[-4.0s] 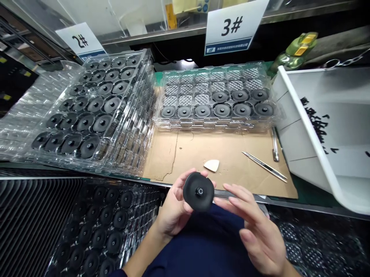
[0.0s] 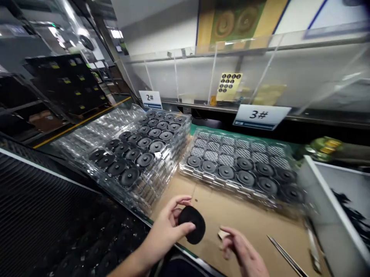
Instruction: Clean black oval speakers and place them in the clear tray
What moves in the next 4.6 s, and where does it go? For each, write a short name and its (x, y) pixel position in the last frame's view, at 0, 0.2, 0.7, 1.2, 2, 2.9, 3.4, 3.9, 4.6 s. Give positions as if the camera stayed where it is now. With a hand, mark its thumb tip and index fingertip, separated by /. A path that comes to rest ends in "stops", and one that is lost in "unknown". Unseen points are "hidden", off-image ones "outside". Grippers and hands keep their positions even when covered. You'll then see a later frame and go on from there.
black oval speaker: (192, 225) (223, 253) outside (219, 265) outside (228, 276) outside outside (239, 269)
left hand: (195, 228)/(189, 199) (229, 257)/(211, 217) (220, 270)/outside outside/(214, 241) outside/(226, 268) outside/(222, 245) outside/(230, 254) outside (231, 255)/(245, 262)

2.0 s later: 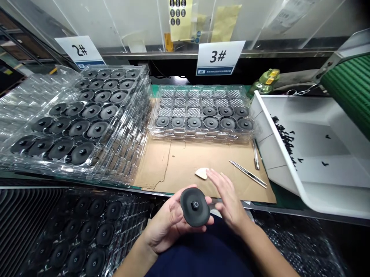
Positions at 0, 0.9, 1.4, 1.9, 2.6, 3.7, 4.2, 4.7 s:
black oval speaker: (195, 206) (198, 192) (199, 198) (202, 208) (206, 185) (217, 162) (208, 159) (200, 175)
left hand: (186, 210)/(196, 188) (200, 200)/(193, 176) (198, 205)/(198, 178) (190, 197)/(212, 194) (198, 178)/(211, 179) (218, 169)/(212, 154) (208, 161)/(203, 151) (192, 184)/(198, 160)
right hand: (215, 207)/(208, 174) (207, 245)/(205, 192) (215, 242)/(206, 208) (225, 229)/(209, 176) (221, 213)/(211, 171) unknown

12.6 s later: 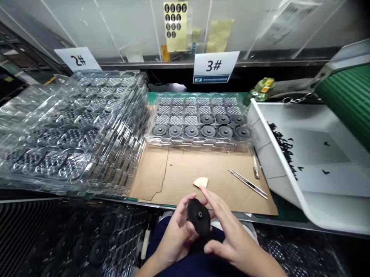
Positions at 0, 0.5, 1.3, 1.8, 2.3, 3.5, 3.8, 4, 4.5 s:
black oval speaker: (199, 216) (158, 200) (190, 214) hidden hidden (164, 211) (184, 225) (196, 221) (195, 245)
white wedge-shaped sponge: (201, 182) (196, 187) (187, 201) (177, 212) (165, 225) (166, 232) (186, 259) (181, 221) (204, 224)
left hand: (192, 228)/(195, 197) (150, 202)/(158, 191) (188, 222)/(192, 190) unknown
right hand: (205, 238)/(206, 191) (194, 186)/(194, 183) (196, 216)/(183, 207) (217, 247)/(194, 241) (190, 218)/(175, 207) (168, 219)/(157, 214) (193, 237)/(178, 228) (204, 240)/(189, 226) (204, 228)/(188, 227)

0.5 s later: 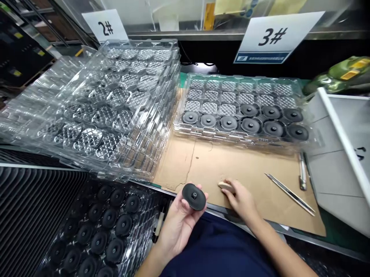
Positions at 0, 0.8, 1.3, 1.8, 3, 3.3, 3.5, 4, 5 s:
black oval speaker: (194, 197) (257, 233) hidden hidden (212, 217) (249, 245) (271, 246) (259, 269) (222, 244)
white wedge-shaped sponge: (226, 186) (262, 220) (253, 234) (242, 252) (232, 253) outside (272, 255) (309, 267) (232, 239)
left hand: (188, 199)/(192, 186) (267, 250)/(248, 198) unknown
right hand: (224, 185)/(222, 181) (268, 238)/(254, 226) outside (268, 244)/(242, 223) (225, 231)/(210, 222) (274, 271)/(255, 255) outside/(278, 261) (302, 268)/(262, 253) (239, 237)/(213, 231)

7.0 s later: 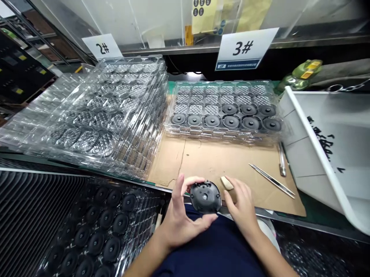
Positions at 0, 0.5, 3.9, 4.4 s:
black oval speaker: (205, 197) (209, 198) (211, 107) (211, 107)
left hand: (210, 216)/(183, 167) (212, 210)/(202, 177) unknown
right hand: (225, 191)/(224, 178) (223, 209)/(216, 199) unknown

